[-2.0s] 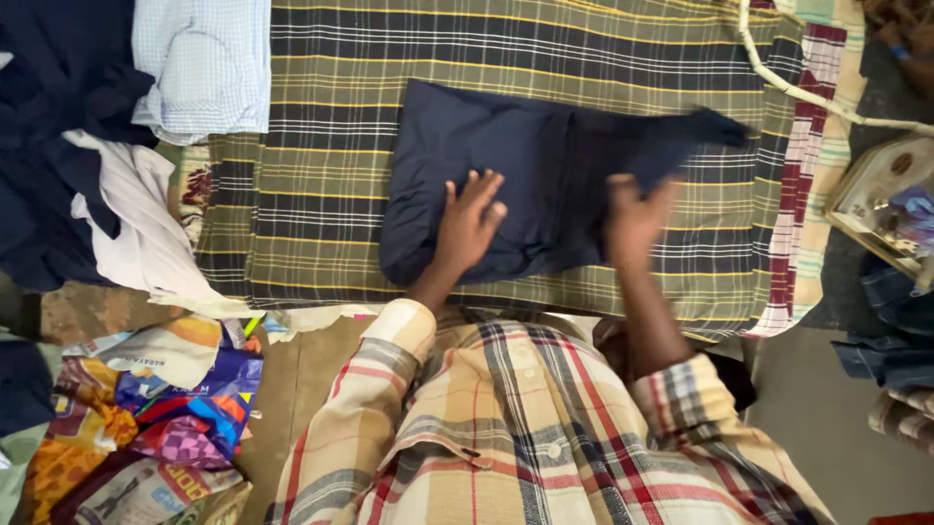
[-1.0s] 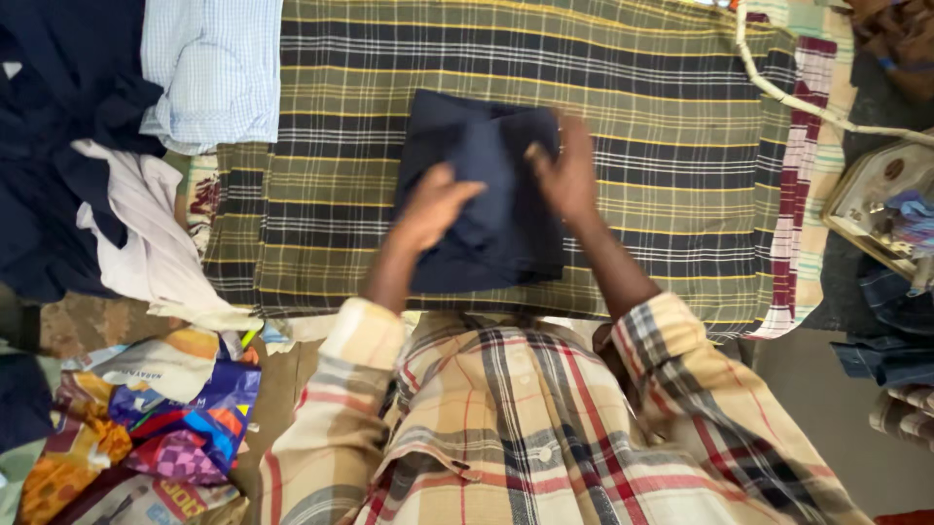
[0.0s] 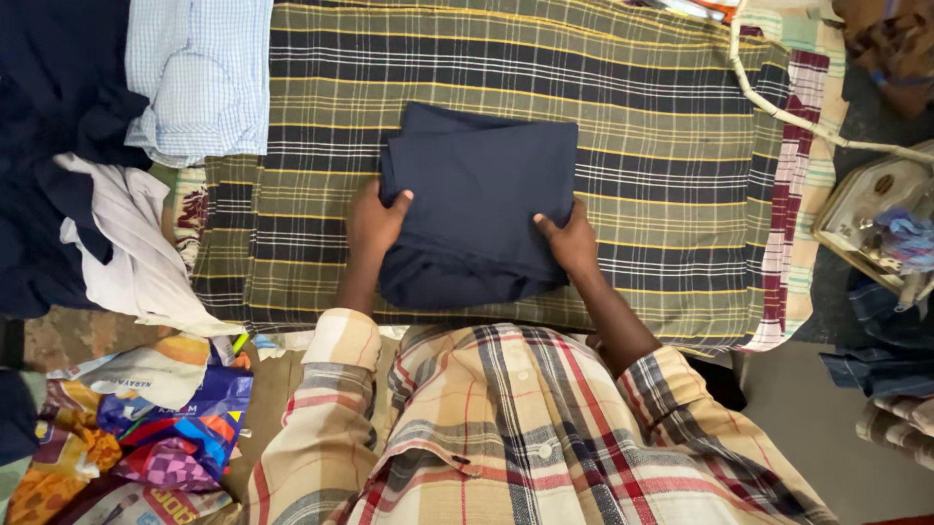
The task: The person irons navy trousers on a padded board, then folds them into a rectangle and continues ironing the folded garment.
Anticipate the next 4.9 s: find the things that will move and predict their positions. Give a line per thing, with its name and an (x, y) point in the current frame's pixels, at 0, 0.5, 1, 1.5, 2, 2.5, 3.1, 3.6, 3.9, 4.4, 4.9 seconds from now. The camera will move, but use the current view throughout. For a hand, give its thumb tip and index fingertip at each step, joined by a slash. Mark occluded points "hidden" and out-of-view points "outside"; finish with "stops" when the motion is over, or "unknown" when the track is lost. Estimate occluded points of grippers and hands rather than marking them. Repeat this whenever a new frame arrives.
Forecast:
navy trousers: (479, 204) (536, 167) (552, 178) (559, 170) stops
metal iron with black handle: (880, 226) (880, 226) (880, 226) (880, 226) (880, 226) outside (685, 206) (654, 162) (682, 207) (694, 213) (695, 205)
left hand: (402, 194)/(376, 178) (458, 151)/(459, 140) (490, 189)/(459, 151) (549, 209)/(543, 163) (549, 218)/(541, 174) (556, 219)/(549, 176) (550, 221)/(544, 177) (546, 222)/(542, 182) (547, 218)/(542, 179) (675, 135)/(641, 154) (649, 130)/(660, 104)
right hand: (541, 215)/(572, 195) (622, 173)/(640, 144) (629, 213)/(663, 179) (551, 218)/(581, 174) (905, 221)/outside outside (715, 230)/(716, 221) (676, 175)/(679, 172) (705, 220)/(711, 219) (708, 232)/(714, 228) (709, 215)/(712, 222)

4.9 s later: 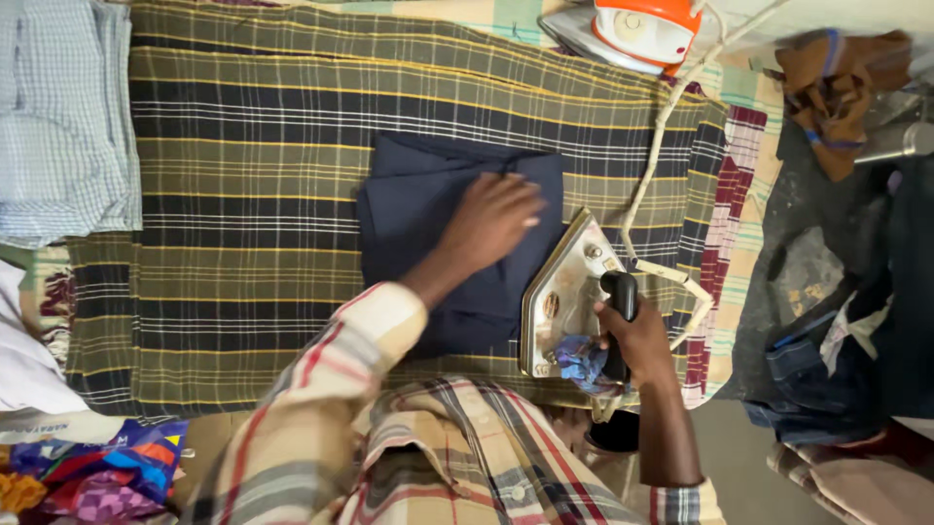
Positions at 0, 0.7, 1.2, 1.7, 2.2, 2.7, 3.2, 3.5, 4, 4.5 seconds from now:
navy trousers: (445, 233) (445, 233) (445, 233) (445, 233) (445, 233) (445, 233) (421, 265) (384, 278) (376, 288) (392, 292)
metal iron with black handle: (581, 303) (515, 250) (462, 249) (432, 252) (604, 303) (640, 318) stops
left hand: (532, 225)/(541, 200) (425, 254)/(411, 213) (389, 254)/(360, 218) (381, 259)/(358, 223) (386, 258)/(360, 223) (432, 298)/(424, 257) (408, 268)/(405, 241) (372, 221)/(363, 213) (345, 277)/(303, 251) (378, 321)/(340, 275)
right hand: (598, 308)/(603, 313) (536, 247)/(541, 237) (486, 253)/(488, 243) (448, 229)/(455, 221) (634, 278)/(641, 279) (569, 291)/(595, 270) (475, 281)/(494, 260) (347, 345)/(337, 305) (436, 320)/(449, 308) (464, 345)/(489, 314)

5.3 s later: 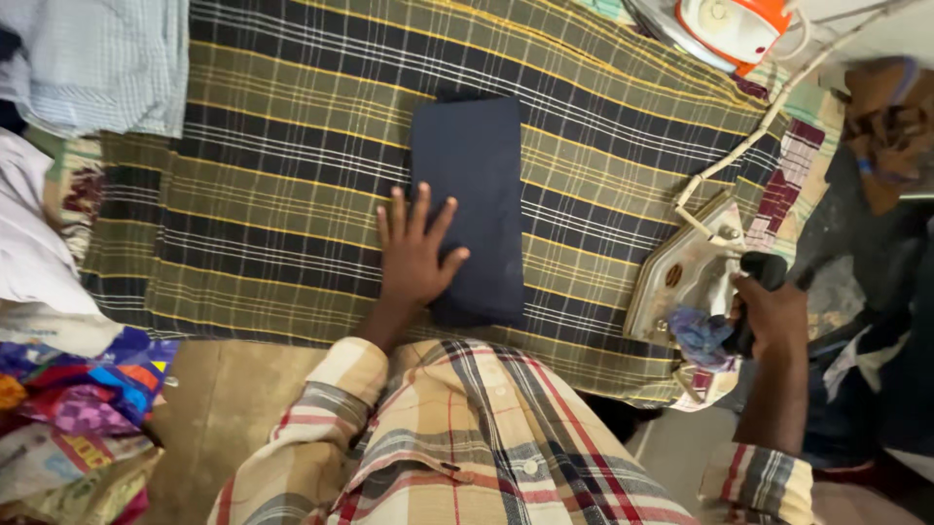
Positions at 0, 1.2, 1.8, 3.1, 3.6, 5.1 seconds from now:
navy trousers: (470, 209) (470, 209) (470, 209) (461, 201) (419, 169) (425, 215)
metal iron with black handle: (700, 280) (494, 146) (488, 258) (680, 273) stops
left hand: (468, 251)/(453, 202) (437, 232)/(417, 189) (409, 223)/(399, 186) (454, 234)/(452, 213) (389, 186)/(431, 186) (451, 272)/(453, 228)
right hand: (734, 274)/(738, 278) (525, 111)/(528, 124) (507, 238)/(524, 257) (509, 239)/(527, 223) (440, 264)/(436, 255) (517, 244)/(505, 235)

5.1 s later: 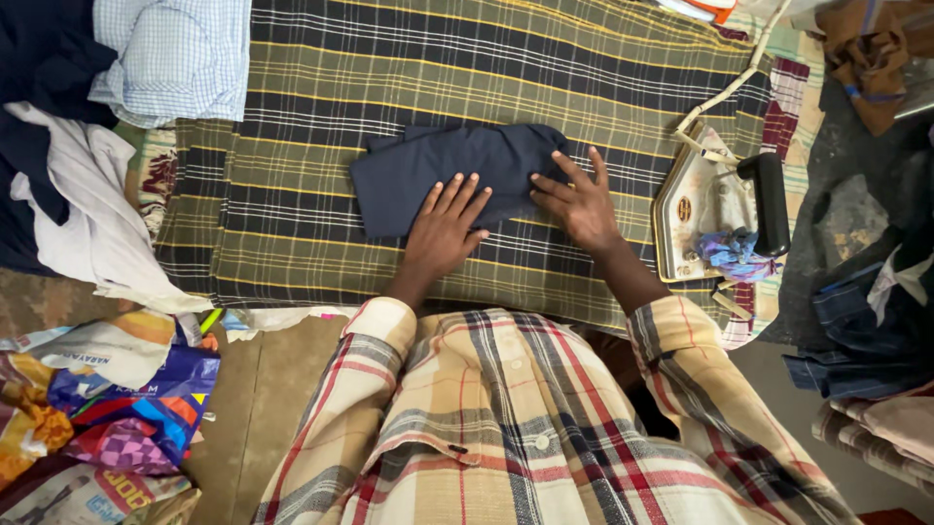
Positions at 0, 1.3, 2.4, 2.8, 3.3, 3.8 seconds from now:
navy trousers: (460, 175) (466, 169) (476, 105) (475, 137) (478, 146) (458, 134)
left hand: (487, 234)/(486, 190) (474, 226)/(477, 184) (405, 141)/(410, 123) (420, 211)/(416, 188) (432, 174)/(422, 146) (405, 218)/(413, 208)
right hand: (549, 205)/(537, 197) (507, 233)/(509, 193) (607, 125)/(602, 112) (584, 190)/(575, 165) (535, 168)/(534, 137) (566, 217)/(554, 194)

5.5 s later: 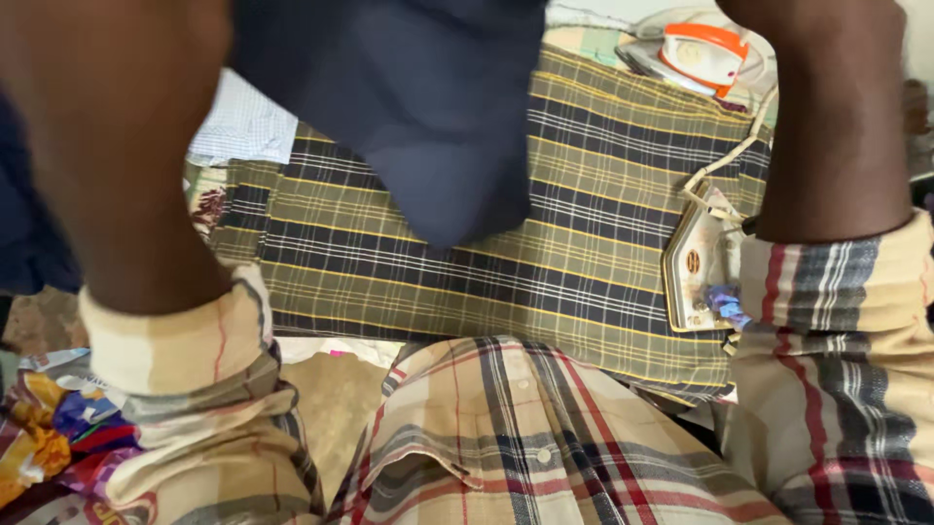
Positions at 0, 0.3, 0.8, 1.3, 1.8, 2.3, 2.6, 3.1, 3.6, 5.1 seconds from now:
navy trousers: (416, 95) (382, 68) (552, 142) (498, 101) (508, 193) (513, 223) (515, 230) (518, 235) (512, 254) (514, 216)
left hand: outside/(184, 4) (189, 117)/(187, 135) (318, 22)/(314, 37) outside (432, 234)/(441, 229) (441, 283)/(448, 276) (449, 313)/(456, 303) (476, 331)/(479, 307) (461, 338)/(470, 327) (518, 286)/(520, 236)
right hand: (667, 61)/(656, 40) (657, 31)/(651, 19) (647, 12)/(647, 14) outside (578, 231)/(563, 218) (573, 285)/(567, 264) (578, 308)/(567, 294) (549, 325)/(543, 299) (568, 333)/(557, 310) (609, 201)/(640, 177)

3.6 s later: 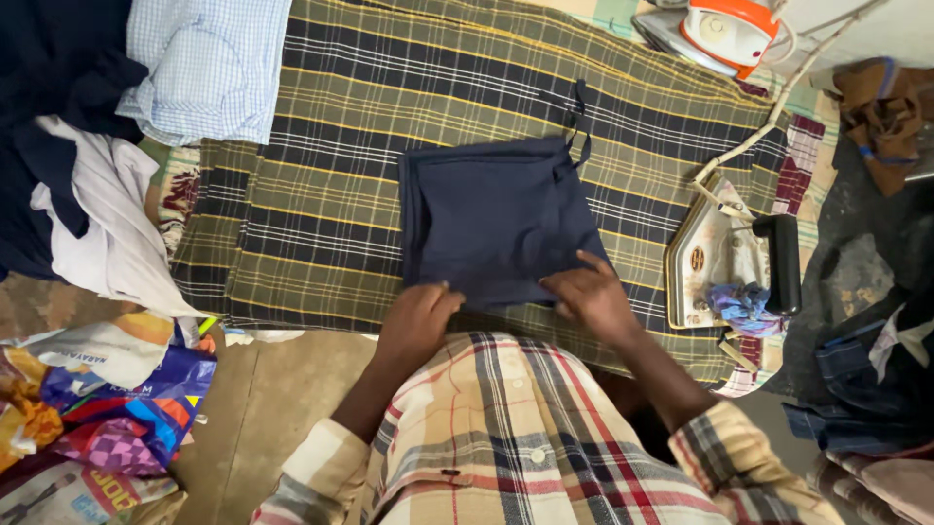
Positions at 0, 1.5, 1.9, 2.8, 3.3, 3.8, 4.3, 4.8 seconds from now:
navy trousers: (499, 223) (501, 187) (504, 197) (551, 199) (307, 256) (320, 213) (253, 113) outside
left hand: (452, 310)/(461, 298) (507, 257)/(507, 207) (492, 243)/(506, 215) (507, 324)/(489, 239) (264, 299)/(298, 248) (237, 178)/(290, 177) (209, 125)/(228, 108) outside
right hand: (560, 302)/(547, 279) (595, 168)/(625, 142) (594, 197)/(608, 177) (506, 259)/(497, 222) (335, 322)/(313, 256) (370, 237)/(367, 203) (257, 101)/(268, 85) outside

